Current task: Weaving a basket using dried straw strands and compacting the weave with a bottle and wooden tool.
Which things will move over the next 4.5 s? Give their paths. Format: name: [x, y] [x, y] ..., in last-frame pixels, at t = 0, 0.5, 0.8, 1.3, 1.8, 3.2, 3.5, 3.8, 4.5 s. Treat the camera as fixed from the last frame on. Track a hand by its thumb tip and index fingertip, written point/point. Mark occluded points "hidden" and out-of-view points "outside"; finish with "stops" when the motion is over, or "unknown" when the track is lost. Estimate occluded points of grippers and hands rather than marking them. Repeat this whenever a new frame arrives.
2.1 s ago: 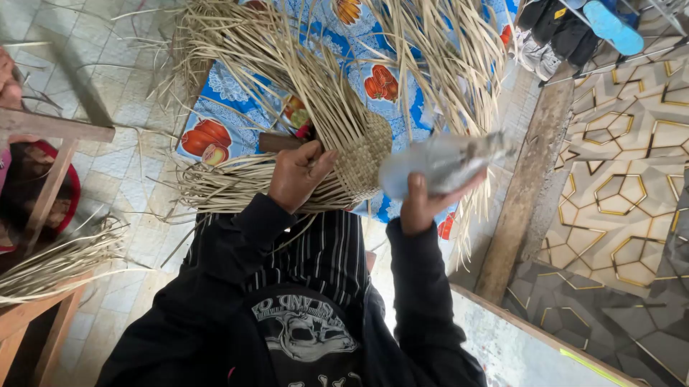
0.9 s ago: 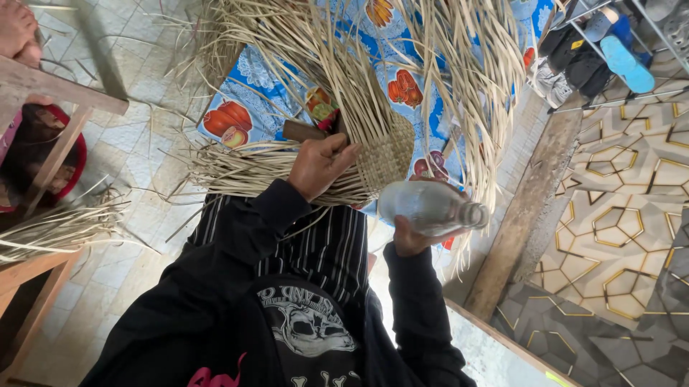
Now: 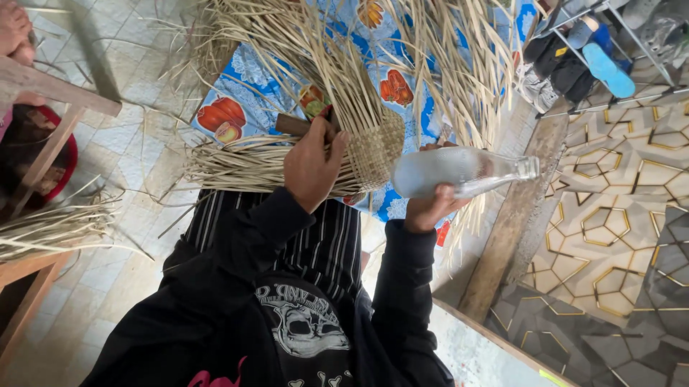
clear glass bottle: [456, 172] [445, 159] [430, 174] [436, 177] stops
left hand: [343, 133]/[333, 141] [339, 130]/[334, 148] [339, 128]/[332, 150] [337, 130]/[335, 154] [336, 130]/[329, 155] [359, 110]/[352, 122] [362, 111]/[354, 122] [360, 113]/[351, 122] [363, 117]/[354, 119]
right hand: [447, 179]/[490, 155] [469, 165]/[449, 135] [404, 171]/[445, 173] [390, 199]/[383, 188] [404, 167]/[398, 140] [378, 151]/[389, 129] [376, 151]/[386, 130] [388, 156]/[398, 145] [262, 252]/[272, 249]

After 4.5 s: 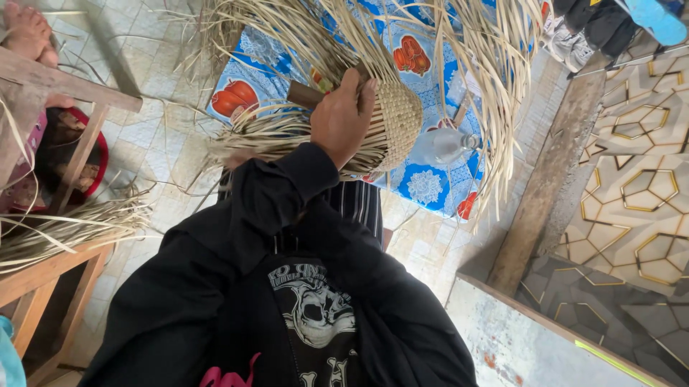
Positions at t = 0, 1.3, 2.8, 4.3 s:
clear glass bottle: [448, 145] [455, 174] [444, 146] [468, 169]
right hand: [283, 236]/[293, 232] [415, 185]/[493, 177] [390, 158]/[473, 133] [412, 172]/[491, 166]

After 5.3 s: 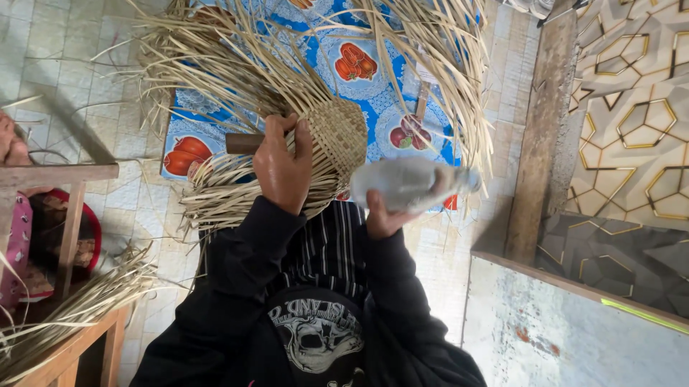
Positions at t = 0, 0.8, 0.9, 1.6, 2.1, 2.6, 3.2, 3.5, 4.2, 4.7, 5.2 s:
clear glass bottle: [409, 184] [402, 99] [403, 110] [397, 181] [400, 160] [388, 137] [411, 92] [414, 143] [404, 146] stops
partly woven straw basket: [329, 137] [326, 135] [327, 137] [328, 140] [326, 138] [322, 136] [322, 143] [326, 144] [311, 139] stops
left hand: [300, 126]/[294, 121] [301, 126]/[295, 124] [301, 127]/[295, 125] [300, 125]/[295, 126] [299, 126]/[293, 128] [299, 125]/[292, 127] [295, 125]/[288, 124] [301, 132]/[286, 121] [301, 143]/[283, 119] [286, 119]/[288, 126] [289, 119]/[288, 125]
right hand: [379, 180]/[452, 173] [351, 112]/[443, 96] [361, 122]/[441, 115] [349, 191]/[428, 156] [347, 168]/[434, 134] [338, 144]/[432, 111] [372, 107]/[436, 77] [369, 141]/[433, 132] [309, 169]/[322, 122] [307, 161]/[318, 134] [318, 129]/[325, 111]

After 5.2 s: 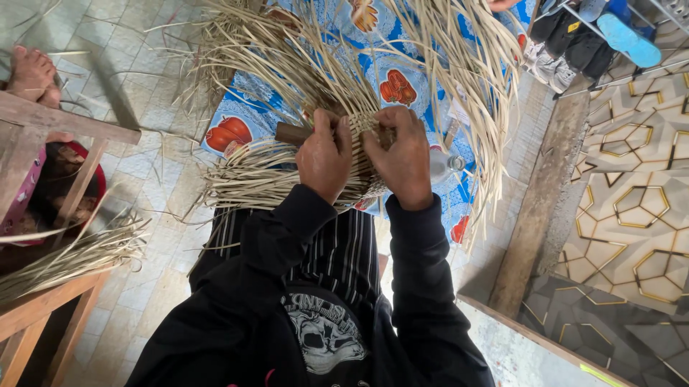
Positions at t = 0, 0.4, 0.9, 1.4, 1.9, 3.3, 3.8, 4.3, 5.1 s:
clear glass bottle: [441, 164] [441, 164] [441, 164] [441, 164] [441, 164] [434, 165] [461, 204] [452, 161] [455, 153]
partly woven straw basket: [361, 142] [360, 143] [359, 147] [363, 143] [365, 143] [377, 149] [371, 145] stops
right hand: [366, 134]/[378, 119] [367, 132]/[380, 115] [357, 116]/[375, 92] [380, 119]/[370, 103] [382, 142]/[396, 118] [403, 170]/[455, 175] [414, 208]/[487, 201] [412, 160]/[489, 170] [409, 153]/[492, 154]

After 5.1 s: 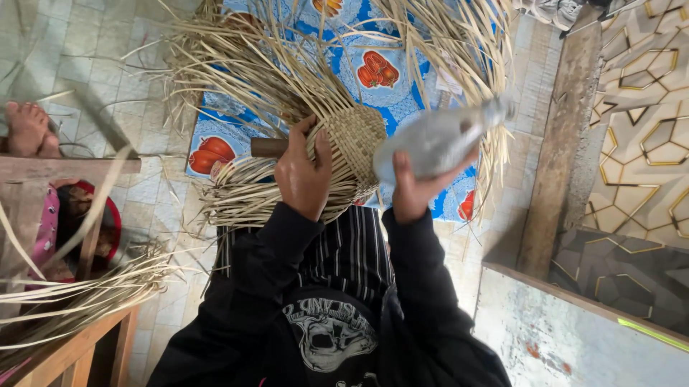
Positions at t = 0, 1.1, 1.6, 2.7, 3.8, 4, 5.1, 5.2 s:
clear glass bottle: [439, 142] [424, 129] [408, 115] [387, 111] [455, 92] [436, 149] stops
partly woven straw basket: [348, 143] [344, 146] [338, 146] [331, 154] [347, 151] [347, 151] [335, 151] [336, 150]
left hand: [320, 135]/[312, 120] [320, 135]/[313, 125] [316, 134]/[313, 126] [312, 132]/[312, 123] [320, 130]/[315, 125] [319, 128]/[318, 122] [314, 110]/[315, 125] [312, 110]/[316, 125]
right hand: [391, 149]/[482, 134] [380, 138]/[467, 121] [363, 135]/[453, 110] [343, 132]/[428, 100] [412, 93]/[495, 85] [399, 143]/[459, 137] [340, 126]/[335, 109] [339, 118]/[335, 111]

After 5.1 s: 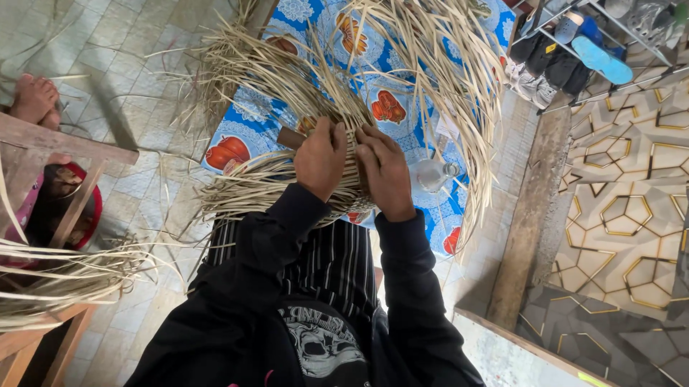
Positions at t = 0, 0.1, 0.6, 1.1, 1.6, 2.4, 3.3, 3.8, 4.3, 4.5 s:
left hand: [339, 125]/[336, 139] [337, 125]/[336, 139] [337, 125]/[339, 135] [333, 124]/[338, 134] [231, 167]/[225, 181] [348, 124]/[336, 134] [341, 127]/[338, 148] [343, 129]/[340, 139] [342, 128]/[330, 124] [341, 127]/[329, 125]
right hand: [361, 141]/[358, 127] [362, 135]/[358, 129] [365, 131]/[364, 127] [359, 142]/[358, 123] [346, 149]/[341, 127] [351, 148]/[352, 130] [358, 162]/[402, 132] [360, 170]/[408, 137] [352, 157]/[364, 133] [346, 171]/[349, 144]

